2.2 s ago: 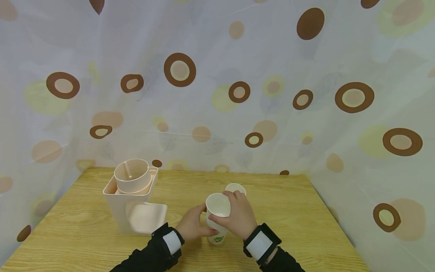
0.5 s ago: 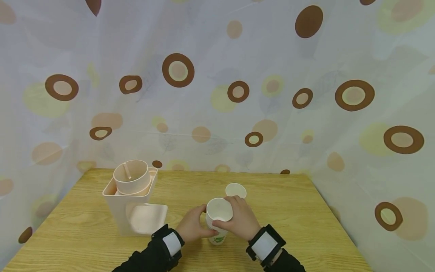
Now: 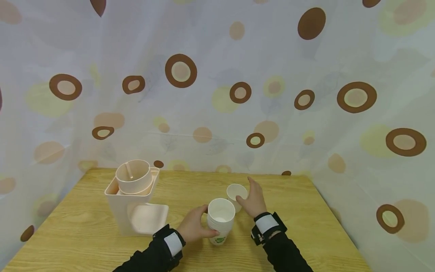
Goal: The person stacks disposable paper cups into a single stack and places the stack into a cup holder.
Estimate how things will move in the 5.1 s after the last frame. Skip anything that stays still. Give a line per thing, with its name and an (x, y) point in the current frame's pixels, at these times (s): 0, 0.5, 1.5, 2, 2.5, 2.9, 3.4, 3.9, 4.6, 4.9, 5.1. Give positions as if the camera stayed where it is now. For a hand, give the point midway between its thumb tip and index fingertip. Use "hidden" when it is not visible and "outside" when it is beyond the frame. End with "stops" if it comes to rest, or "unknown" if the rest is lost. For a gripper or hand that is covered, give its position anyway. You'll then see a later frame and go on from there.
white paper cup with green logo: (236, 196) (235, 195) (243, 186) (230, 191) (224, 200) (222, 202) (221, 205) (221, 207) stops
right hand: (247, 184) (240, 190) (246, 178) (232, 185) (227, 191) (226, 195) (225, 197) (224, 201) (224, 202) stops

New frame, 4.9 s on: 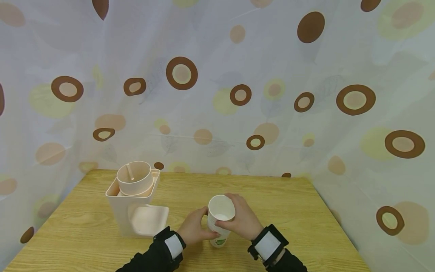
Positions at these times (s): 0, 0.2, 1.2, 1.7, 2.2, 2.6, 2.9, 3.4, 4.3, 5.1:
stack of white paper cups: (220, 231) (220, 231) (220, 231) (220, 231) (220, 230) (220, 228) (217, 220) (196, 197) (117, 148) (132, 164)
white paper cup with green logo: (222, 210) (221, 211) (221, 211) (221, 212) (222, 212) (222, 212) (219, 207) (196, 182) (106, 132) (129, 151)
right hand: (224, 206) (223, 206) (224, 206) (225, 207) (225, 206) (226, 204) (242, 195) (245, 197) (237, 202) (236, 203)

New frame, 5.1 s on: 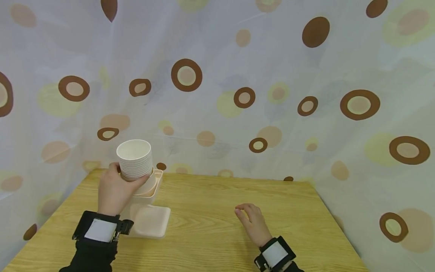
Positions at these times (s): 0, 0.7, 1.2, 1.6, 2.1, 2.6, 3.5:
left hand: (144, 168) (145, 170) (144, 170) (144, 168) (143, 158) (144, 163) (145, 167)

